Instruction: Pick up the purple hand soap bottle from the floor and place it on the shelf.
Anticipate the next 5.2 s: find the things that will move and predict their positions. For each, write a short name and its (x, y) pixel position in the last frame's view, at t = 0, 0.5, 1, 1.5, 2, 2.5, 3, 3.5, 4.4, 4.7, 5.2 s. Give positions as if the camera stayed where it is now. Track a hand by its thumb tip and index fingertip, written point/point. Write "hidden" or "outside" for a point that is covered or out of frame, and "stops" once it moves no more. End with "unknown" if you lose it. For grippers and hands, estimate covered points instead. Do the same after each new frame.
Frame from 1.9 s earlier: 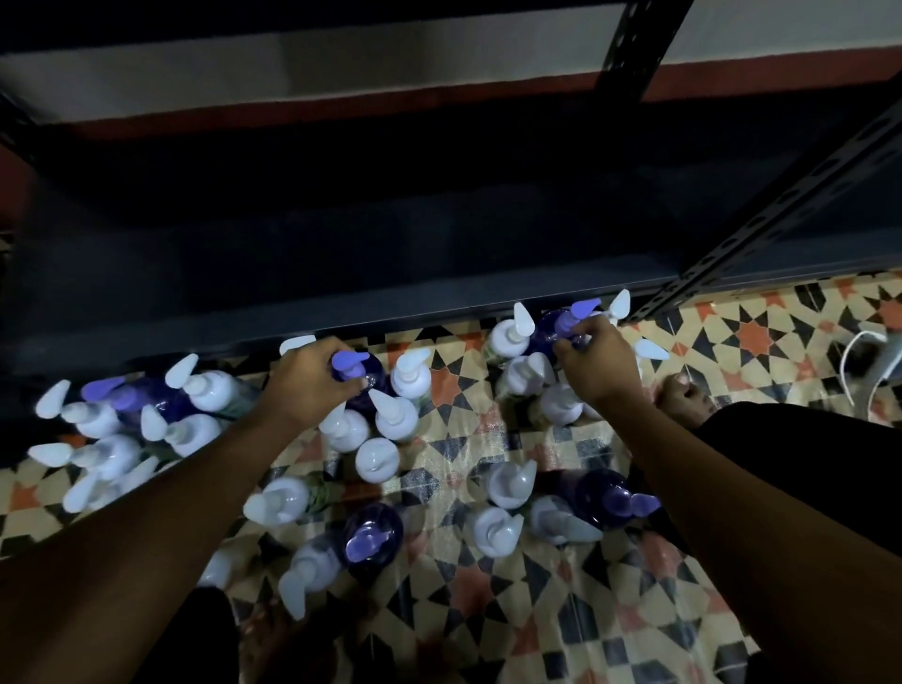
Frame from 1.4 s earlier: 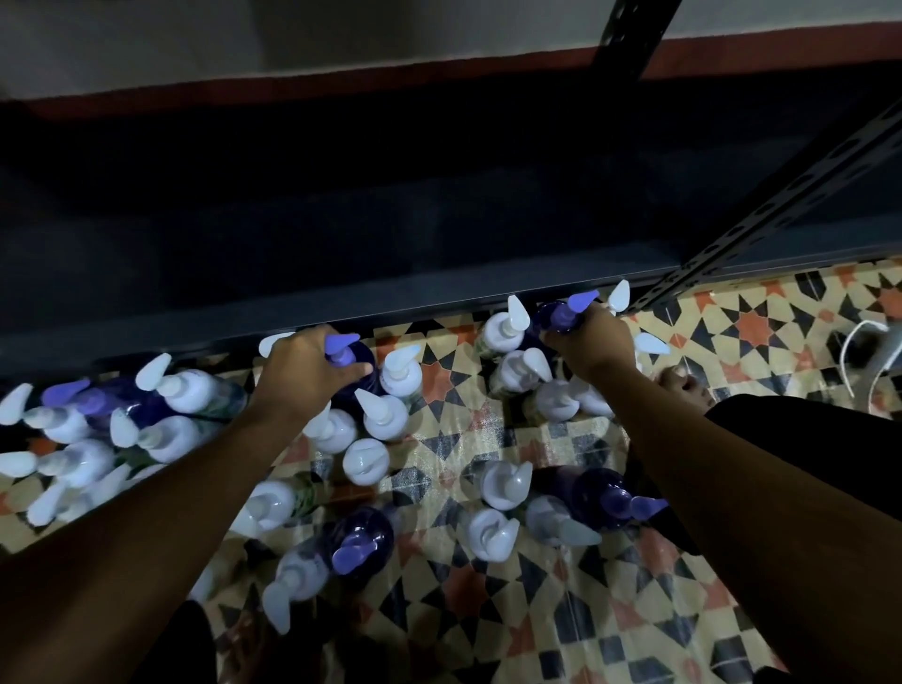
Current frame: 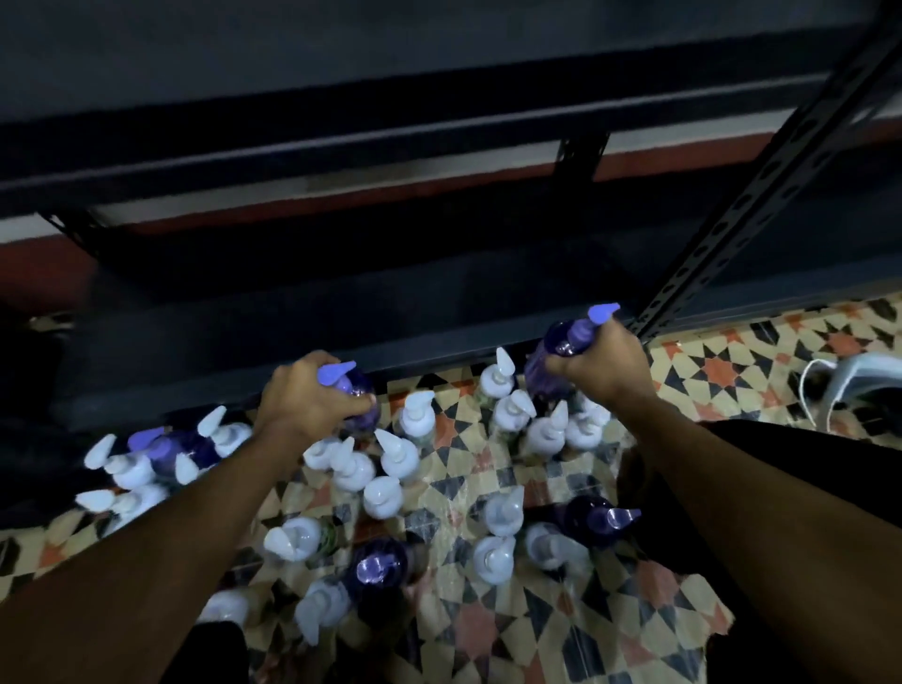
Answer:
purple hand soap pump bottle: (561, 353) (576, 254) (581, 242) (552, 308) (570, 290) (589, 271) (602, 273) (699, 78) outside outside outside
purple hand soap pump bottle: (354, 398) (296, 303) (231, 70) (378, 277) (414, 269) (488, 303) (543, 263) outside outside outside outside
left hand: (367, 398)/(345, 374) (323, 285)/(262, 201) outside (375, 85)/(386, 161) (462, 165)/(456, 200) (575, 320)/(460, 228) (599, 182)/(527, 197) outside outside outside outside
right hand: (546, 363)/(577, 345) (583, 245)/(636, 173) (655, 93)/(617, 167) (578, 168)/(559, 245) (586, 265)/(576, 248) (574, 287)/(590, 250) (625, 253)/(642, 223) outside outside outside outside

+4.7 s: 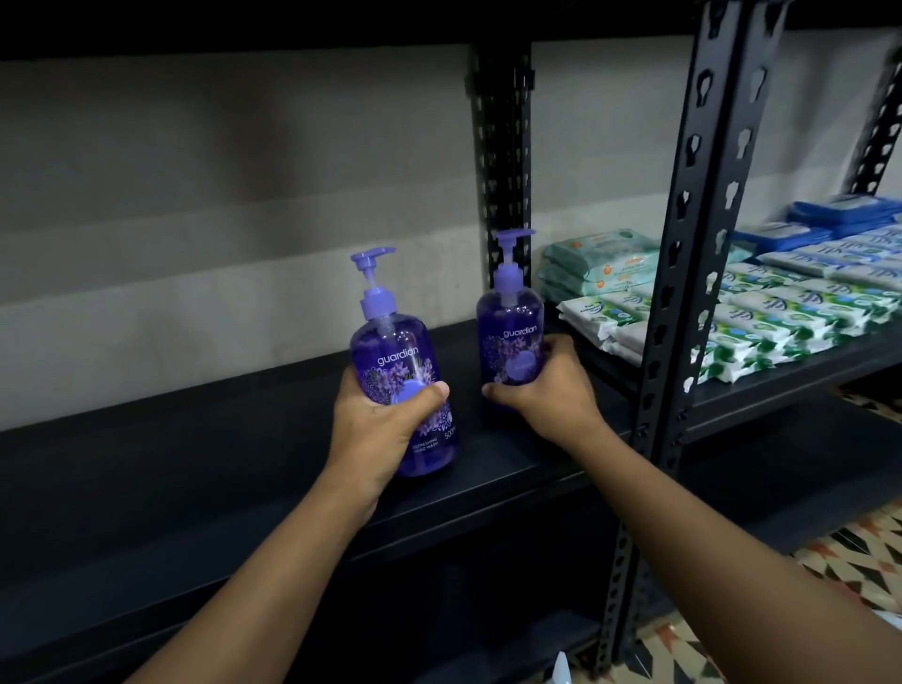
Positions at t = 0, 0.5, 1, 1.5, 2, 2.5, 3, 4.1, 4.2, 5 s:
purple hand soap pump bottle: (510, 331) (492, 302) stops
purple hand soap pump bottle: (402, 384) (383, 379) (398, 376) (441, 361) (445, 344) (439, 314) (440, 314) (446, 324) stops
left hand: (442, 387)/(405, 360) (420, 386)/(388, 362) (437, 386)/(399, 356) (483, 382)/(437, 347) (477, 410)/(427, 371) (467, 369)/(427, 349) (469, 374)/(422, 354) outside outside outside
right hand: (482, 391)/(533, 349) (469, 351)/(508, 324) (482, 361)/(526, 334) (514, 405)/(535, 378) (515, 406)/(535, 379) (515, 406)/(534, 379) (514, 405)/(533, 380) outside outside outside

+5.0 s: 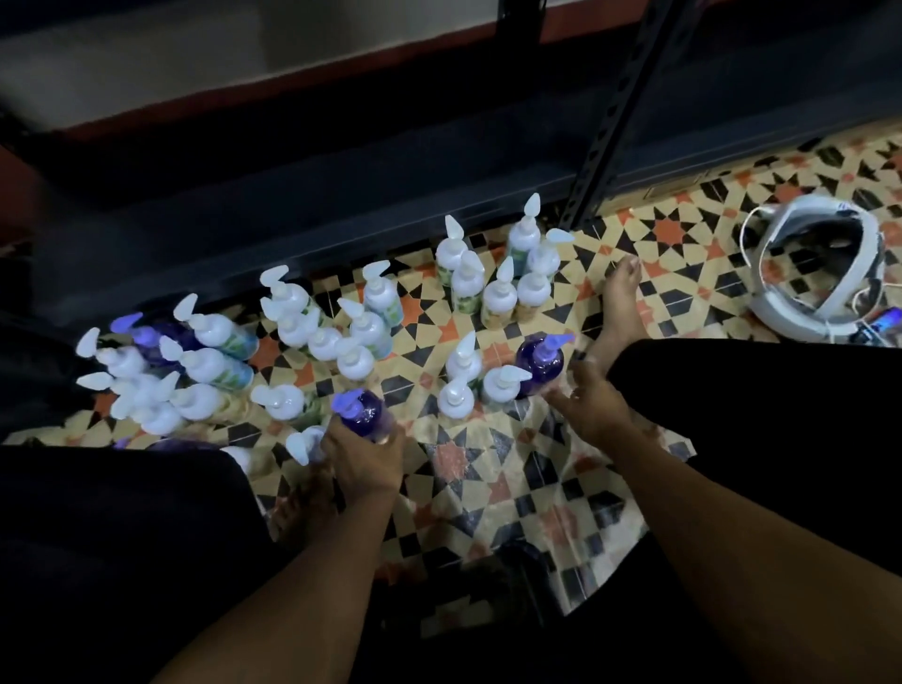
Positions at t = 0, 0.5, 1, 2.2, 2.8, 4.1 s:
purple hand soap pump bottle: (541, 361) (541, 356) (576, 340) (475, 0) (514, 45) outside
purple hand soap pump bottle: (362, 416) (358, 410) (366, 385) hidden outside hidden
left hand: (401, 427)/(352, 418) (395, 414)/(340, 416) (399, 396)/(356, 378) outside (355, 6)/(356, 4) outside
right hand: (543, 390)/(570, 367) (527, 389)/(543, 341) (550, 367)/(575, 327) outside (466, 26)/(497, 44) outside

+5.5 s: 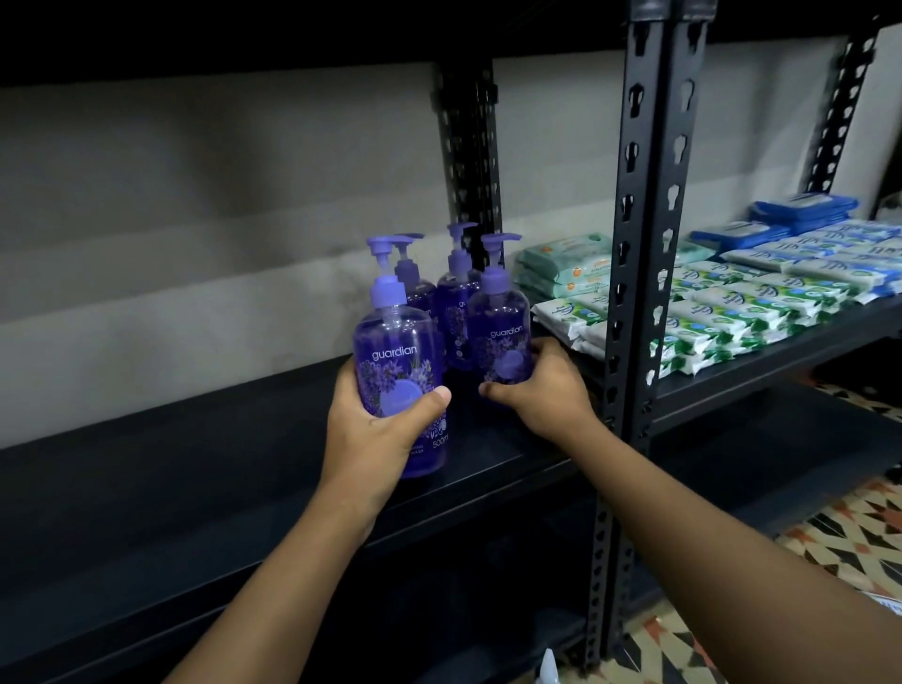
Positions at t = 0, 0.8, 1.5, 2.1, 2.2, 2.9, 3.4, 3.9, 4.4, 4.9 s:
purple hand soap pump bottle: (399, 378) (389, 395) (424, 364) (425, 360) (424, 352) (428, 340) (427, 352) stops
left hand: (447, 392)/(404, 355) (436, 408)/(391, 370) (471, 381)/(404, 345) (458, 413)/(404, 382) (455, 403)/(407, 375) (456, 387)/(413, 362) (436, 435)/(393, 412) outside outside outside
right hand: (478, 389)/(521, 353) (467, 378)/(509, 354) (493, 415)/(524, 381) (494, 416)/(525, 381) (494, 416)/(525, 380) (494, 416)/(525, 382) (489, 453)/(516, 415) outside outside outside

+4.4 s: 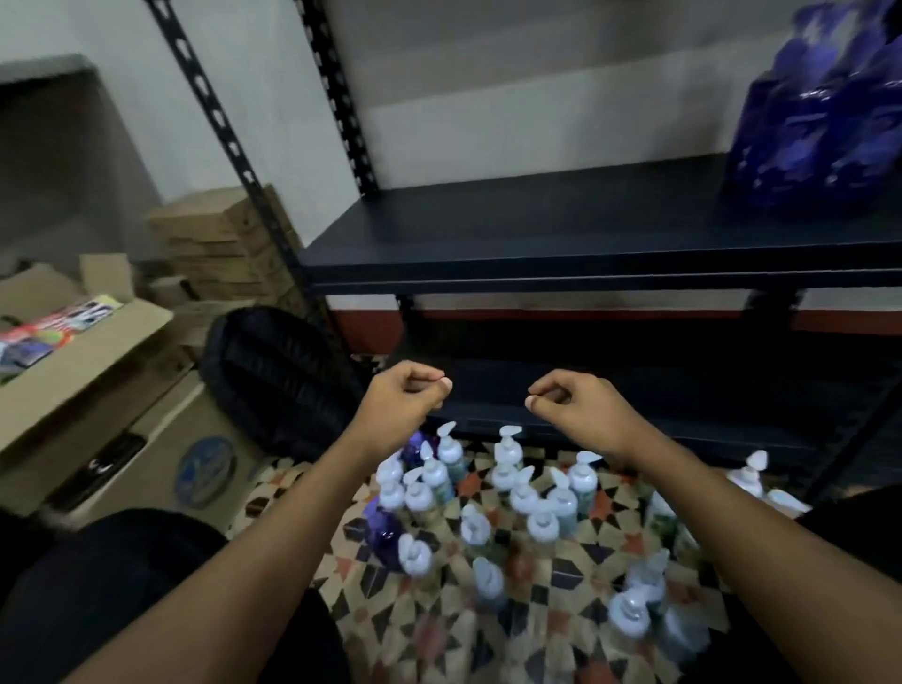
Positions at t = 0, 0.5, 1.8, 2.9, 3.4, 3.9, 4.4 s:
purple hand soap pump bottle: (414, 451) (414, 451) (414, 447) (456, 376) (592, 419) (605, 397) (636, 397)
purple hand soap pump bottle: (383, 534) (383, 534) (375, 521) (353, 363) (508, 375) (540, 372) (558, 372)
left hand: (446, 382)/(443, 382) (366, 486)/(361, 484) (393, 524)/(377, 508) (357, 340)/(334, 340) (503, 316)/(527, 349) (561, 360)/(565, 367) (584, 358)/(580, 365)
right hand: (527, 396)/(529, 396) (442, 436)/(447, 436) (408, 440)/(430, 438) (459, 303)/(463, 322) (593, 337)/(588, 369) (595, 356)/(578, 368) (614, 378)/(616, 378)

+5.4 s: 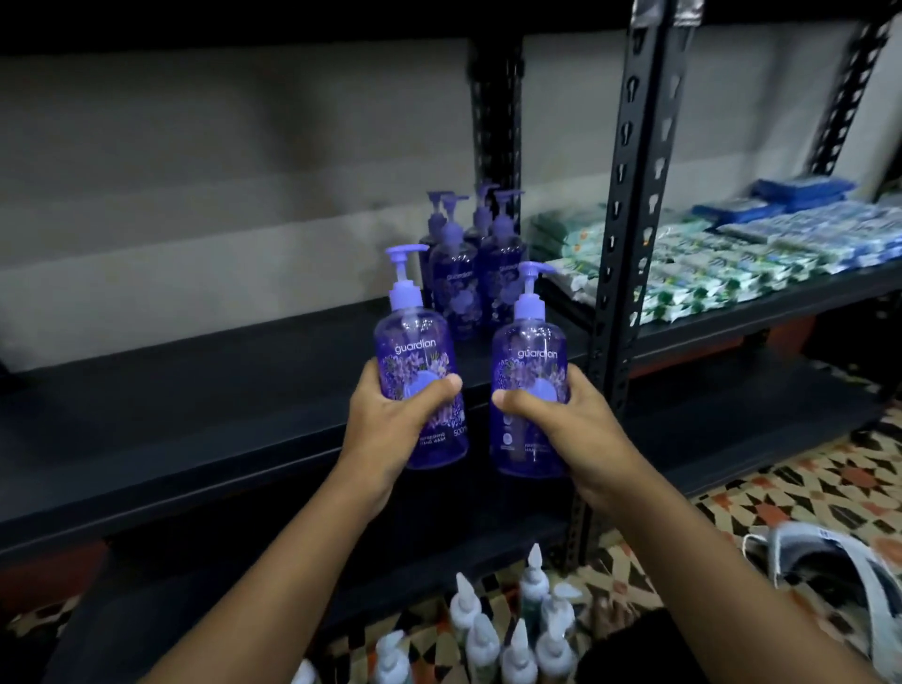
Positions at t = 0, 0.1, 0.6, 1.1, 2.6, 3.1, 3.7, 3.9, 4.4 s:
purple hand soap pump bottle: (530, 388) (543, 350) (537, 302) (532, 294) (525, 291) stops
purple hand soap pump bottle: (420, 378) (429, 346) (448, 332) (447, 344) (462, 312) (469, 310) (473, 300) stops
left hand: (454, 384)/(424, 363) (466, 353)/(434, 330) (482, 338)/(450, 314) (480, 351)/(450, 329) (499, 324)/(458, 295) (496, 353)/(449, 317) (496, 339)/(466, 318) (493, 335)/(465, 319) (490, 352)/(446, 327)
right hand: (496, 400)/(517, 374) (509, 365)/(533, 333) (511, 328)/(541, 289) (507, 341)/(551, 310) (520, 356)/(552, 335) (522, 360)/(552, 340) (522, 360)/(552, 340) (523, 361)/(551, 339) (523, 368)/(548, 343)

